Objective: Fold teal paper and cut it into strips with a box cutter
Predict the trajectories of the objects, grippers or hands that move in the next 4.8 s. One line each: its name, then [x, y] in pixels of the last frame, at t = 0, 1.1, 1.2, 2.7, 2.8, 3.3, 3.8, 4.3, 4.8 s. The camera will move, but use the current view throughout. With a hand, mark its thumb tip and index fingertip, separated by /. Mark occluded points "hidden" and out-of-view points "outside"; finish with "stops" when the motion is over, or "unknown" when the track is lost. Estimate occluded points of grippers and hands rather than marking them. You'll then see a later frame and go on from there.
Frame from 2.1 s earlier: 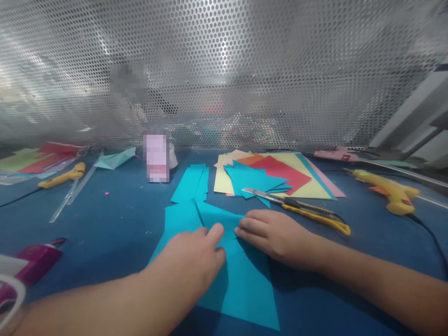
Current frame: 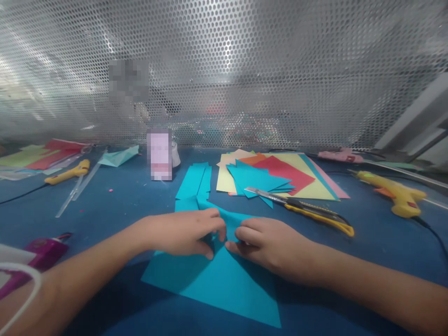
small teal paper sheet: [227, 231] [225, 235] [225, 235] [225, 232] [227, 229] [235, 234] [237, 235] [243, 239] [252, 261]
left hand: [208, 256]/[221, 246] [199, 256]/[215, 254] [200, 257]/[216, 254] [212, 259]/[234, 246] [212, 259]/[235, 245] [229, 247]/[236, 249] [226, 248]/[234, 245] [232, 201]/[236, 200] [231, 194]/[222, 200]
right hand: [236, 251]/[240, 251] [238, 264]/[219, 258] [238, 264]/[219, 259] [248, 229]/[239, 238] [247, 220]/[243, 225] [259, 238]/[252, 229] [265, 244]/[275, 242] [248, 198]/[246, 204] [243, 228]/[265, 235]

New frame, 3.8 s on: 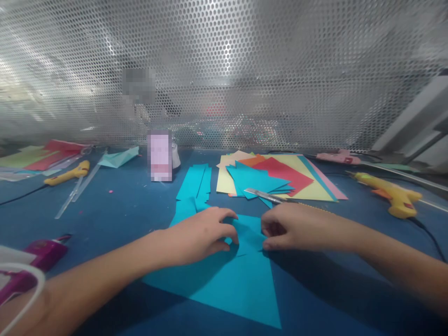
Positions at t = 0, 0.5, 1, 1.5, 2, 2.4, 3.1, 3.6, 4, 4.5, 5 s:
small teal paper sheet: [238, 235] [244, 239] [253, 260] [254, 259] [255, 259] [255, 260] [254, 259] [253, 258] [253, 258] [256, 260] [256, 262]
left hand: [228, 248]/[235, 246] [233, 202]/[237, 201] [233, 195]/[223, 201] [231, 195]/[220, 201] [228, 190]/[225, 198] [225, 190]/[224, 197] [218, 188]/[219, 190] [223, 188]/[218, 187] [221, 188]/[217, 192] [225, 205]/[228, 208] [222, 213]/[223, 217]
right hand: [265, 244]/[275, 242] [249, 199]/[247, 205] [244, 229]/[265, 235] [245, 222]/[261, 233] [247, 218]/[258, 231] [248, 219]/[254, 232] [247, 219]/[257, 232] [247, 218]/[260, 233] [246, 216]/[254, 230] [246, 220]/[247, 225] [247, 222]/[238, 213]

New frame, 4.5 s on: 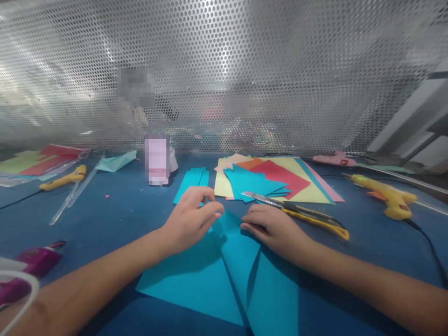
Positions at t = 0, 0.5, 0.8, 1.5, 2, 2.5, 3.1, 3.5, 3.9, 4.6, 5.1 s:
small teal paper sheet: [249, 266] [250, 268] [250, 269] [249, 272] [247, 264] [247, 264] [248, 266] [249, 268] [248, 270] [254, 237] [238, 175]
left hand: [218, 210]/[221, 214] [217, 218]/[218, 222] [219, 239]/[217, 235] [211, 206]/[206, 207] [224, 228]/[218, 228] [219, 248]/[214, 245] [230, 319]/[225, 311] [231, 228]/[239, 205] [215, 216]/[216, 221] [222, 220]/[217, 216] [212, 189]/[208, 188]
right hand: [240, 225]/[241, 230] [241, 227]/[233, 217] [242, 225]/[229, 220] [240, 225]/[229, 223] [239, 216]/[229, 213] [239, 217]/[230, 214] [239, 218]/[229, 214] [241, 222]/[232, 198] [249, 201]/[243, 186] [275, 174]/[252, 176] [254, 196]/[255, 194]

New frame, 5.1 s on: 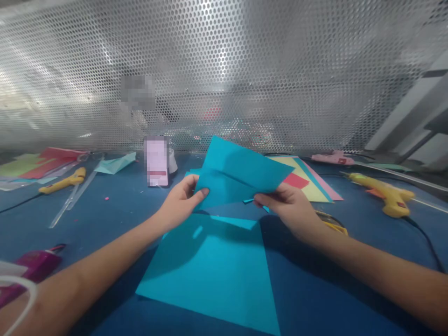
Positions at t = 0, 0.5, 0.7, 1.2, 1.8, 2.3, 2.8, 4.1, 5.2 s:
small teal paper sheet: [237, 175] [236, 242] [234, 249] [226, 249] [224, 252] [223, 239] stops
left hand: [211, 190]/[207, 188] [199, 220]/[206, 232] [197, 227]/[210, 238] [215, 230]/[225, 230] [217, 249]/[221, 232] [215, 234]/[226, 235] [218, 243]/[223, 221] [216, 230]/[220, 238] [208, 233]/[217, 236]
right hand: [253, 196]/[254, 194] [254, 230]/[246, 231] [259, 252]/[246, 245] [259, 251]/[245, 252] [261, 239]/[253, 250] [248, 234]/[266, 237] [244, 231]/[258, 234] [244, 231]/[233, 230] [246, 242]/[228, 248]

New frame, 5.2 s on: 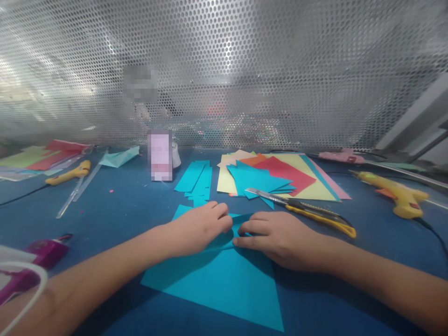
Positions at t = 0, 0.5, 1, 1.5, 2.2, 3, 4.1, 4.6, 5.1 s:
small teal paper sheet: [227, 235] [227, 235] [227, 235] [220, 238] [218, 230] [225, 235] [231, 232] stops
left hand: [214, 228]/[222, 231] [217, 228]/[222, 233] [218, 229]/[222, 234] [218, 237]/[220, 235] [218, 230]/[221, 235] [223, 249]/[239, 241] [227, 248]/[249, 224] [232, 262]/[249, 229] [231, 242]/[246, 231]
right hand: [253, 238]/[234, 244] [250, 242]/[234, 246] [252, 244]/[234, 248] [242, 256]/[219, 255] [230, 258]/[193, 259] [270, 235]/[243, 251] [266, 252]/[248, 230] [262, 247]/[247, 236] unknown

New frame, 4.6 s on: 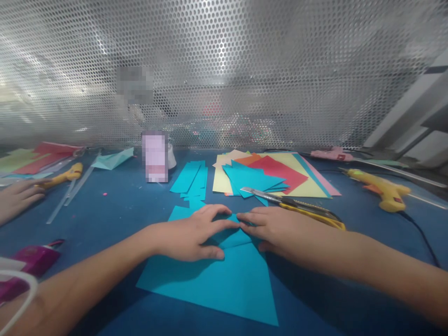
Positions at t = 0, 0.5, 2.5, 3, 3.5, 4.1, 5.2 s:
small teal paper sheet: [225, 234] [227, 233] [229, 232] [222, 232] [226, 229] [224, 229] [219, 222]
yellow and black box cutter: [299, 205] [299, 205] [299, 205] [299, 205] [292, 200] [285, 193] [277, 211]
left hand: [226, 261]/[242, 227] [225, 241]/[239, 230] [209, 243]/[241, 251] [171, 250]/[183, 275] [225, 249]/[232, 210] [213, 233]/[220, 214] [208, 210]/[207, 213]

